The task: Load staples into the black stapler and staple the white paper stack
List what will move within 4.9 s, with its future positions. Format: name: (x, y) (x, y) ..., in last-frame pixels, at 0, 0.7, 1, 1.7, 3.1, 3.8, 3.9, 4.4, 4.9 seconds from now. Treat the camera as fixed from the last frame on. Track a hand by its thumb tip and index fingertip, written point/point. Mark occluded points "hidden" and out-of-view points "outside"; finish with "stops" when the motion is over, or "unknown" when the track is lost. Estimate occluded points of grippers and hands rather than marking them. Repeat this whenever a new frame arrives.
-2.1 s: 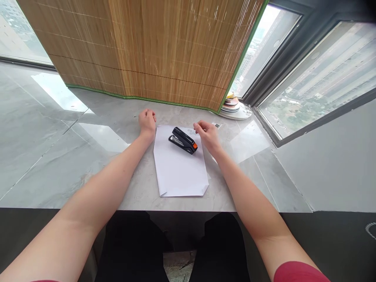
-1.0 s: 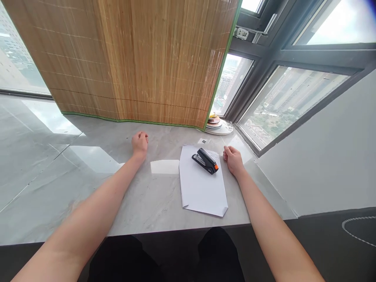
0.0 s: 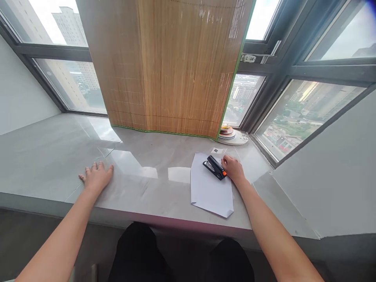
black stapler with orange button: (215, 168) (180, 163) (152, 160) (149, 160) (150, 160) (189, 167) stops
white paper stack: (211, 186) (173, 180) (145, 179) (144, 177) (144, 176) (186, 185) stops
left hand: (115, 165)/(107, 162) (111, 168)/(105, 165) (111, 168)/(105, 165) (111, 168)/(104, 165) (149, 177)/(133, 169) (193, 185)/(174, 174) (193, 184)/(175, 173) (161, 162)/(159, 159) (156, 161)/(151, 155)
right hand: (223, 160)/(222, 162) (180, 153)/(182, 148) (153, 152)/(155, 147) (216, 158)/(222, 164) (221, 158)/(227, 165) (221, 158)/(227, 165) (221, 158)/(226, 165) (221, 158)/(226, 166) (204, 159)/(207, 165)

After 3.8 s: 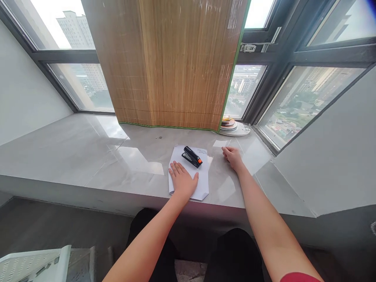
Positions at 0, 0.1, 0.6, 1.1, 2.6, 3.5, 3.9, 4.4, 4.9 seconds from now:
left hand: (196, 172)/(178, 163) (196, 172)/(179, 163) (166, 153)/(163, 151) (161, 153)/(156, 147) (161, 152)/(159, 148) (178, 155)/(178, 157) (180, 140)/(172, 147) (172, 135)/(171, 141) (174, 139)/(177, 141)
right hand: (222, 148)/(228, 154) (222, 148)/(227, 155) (222, 148)/(227, 155) (205, 148)/(209, 154) (194, 161)/(198, 161) (198, 159)/(196, 153) (205, 156)/(203, 158) (202, 153)/(202, 155) (191, 161)/(187, 155)

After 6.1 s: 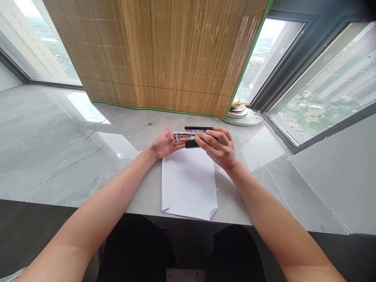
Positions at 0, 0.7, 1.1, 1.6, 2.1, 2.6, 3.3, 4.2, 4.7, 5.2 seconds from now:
black stapler with orange button: (200, 137) (190, 159) (190, 159) (190, 159) (190, 159) (190, 159) (190, 159) (190, 159) (191, 152) (205, 138)
short strip of staples: (150, 124) (150, 124) (150, 124) (150, 124) (150, 124) (150, 124) (150, 124) (152, 125) (172, 127) (184, 132)
longer strip of staples: (177, 138) (175, 135) (184, 137) (186, 136) (226, 128) (222, 134) (225, 132) stops
left hand: (173, 126)/(188, 135) (176, 132)/(177, 129) (186, 137)/(186, 126) (187, 138)/(185, 127) (165, 130)/(168, 128) (158, 133)/(154, 126) (157, 132)/(150, 126) (153, 126)/(154, 127) (175, 122)/(174, 125) (187, 134)/(184, 132)
right hand: (199, 142)/(192, 140) (191, 162)/(188, 157) (193, 149)/(189, 143) (189, 151)/(182, 144) (226, 126)/(222, 126) (228, 135)/(223, 132) (230, 136)/(225, 134) (204, 151)/(197, 145) (194, 156)/(194, 151) (206, 142)/(205, 137)

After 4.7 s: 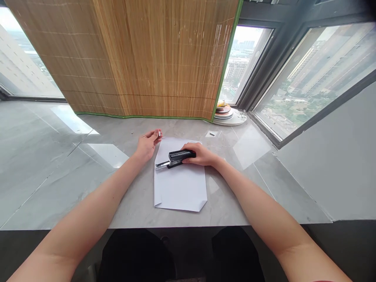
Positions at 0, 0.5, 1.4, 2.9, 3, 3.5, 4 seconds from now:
black stapler with orange button: (181, 157) (193, 142) (190, 146) stops
short strip of staples: (159, 134) (170, 138) hidden hidden hidden hidden hidden
left hand: (162, 129)/(162, 132) (174, 140)/(172, 138) (178, 151)/(177, 145) (178, 145)/(176, 141) (178, 146)/(177, 142) (178, 149)/(180, 144) (178, 149)/(180, 146)
right hand: (183, 162)/(183, 156) (194, 146)/(194, 141) (191, 150)/(190, 145) stops

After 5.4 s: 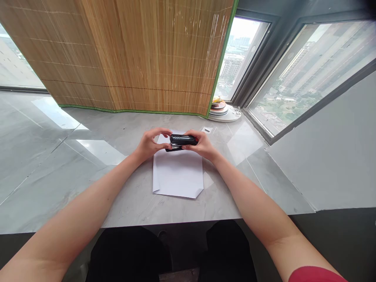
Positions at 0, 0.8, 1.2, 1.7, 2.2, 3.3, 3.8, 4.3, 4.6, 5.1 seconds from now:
black stapler with orange button: (182, 142) (201, 129) (200, 134) (198, 136) (193, 137) (192, 137) stops
white paper stack: (178, 165) (177, 170) (173, 167) (171, 166) (169, 171) (169, 177) stops
left hand: (174, 143)/(172, 134) (167, 144)/(171, 139) (162, 142)/(166, 136) (160, 141)/(165, 138) (171, 150)/(180, 146) (174, 153)/(180, 149) (177, 154)/(185, 148) (178, 155)/(184, 151) stops
right hand: (182, 147)/(183, 140) (199, 131)/(202, 130) (197, 137)/(199, 135) (197, 140)/(196, 135) (191, 138)/(186, 131) (189, 136)/(184, 132) stops

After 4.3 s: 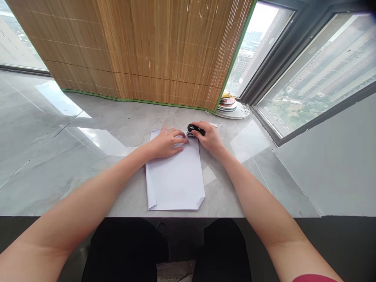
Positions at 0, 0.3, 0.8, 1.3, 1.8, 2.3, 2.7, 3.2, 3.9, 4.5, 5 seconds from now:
black stapler with orange button: (196, 131) (196, 130) (197, 131) (195, 131) (193, 131) (193, 131) (190, 133) (202, 127) (175, 147) (183, 147) (219, 148)
white paper stack: (175, 170) (175, 170) (175, 171) (177, 171) (177, 171) (176, 170) (176, 170) (175, 171) (176, 170) (183, 167) (219, 167)
left hand: (183, 149)/(189, 145) (183, 149)/(190, 145) (183, 148)/(189, 145) (182, 148)/(188, 144) (182, 148)/(188, 144) (182, 148)/(188, 145) (181, 148)/(187, 144) (181, 147)/(186, 143) (154, 116)/(155, 120) (152, 118)/(154, 122) (156, 119)/(156, 123)
right hand: (192, 130)/(188, 126) (192, 131)/(188, 126) (192, 131)/(188, 126) (192, 131)/(187, 127) (191, 132)/(186, 130) (191, 132)/(186, 131) (190, 134)/(186, 136) (204, 131)/(202, 122) (176, 151)/(177, 145) (185, 152)/(188, 149) (219, 156)/(219, 149)

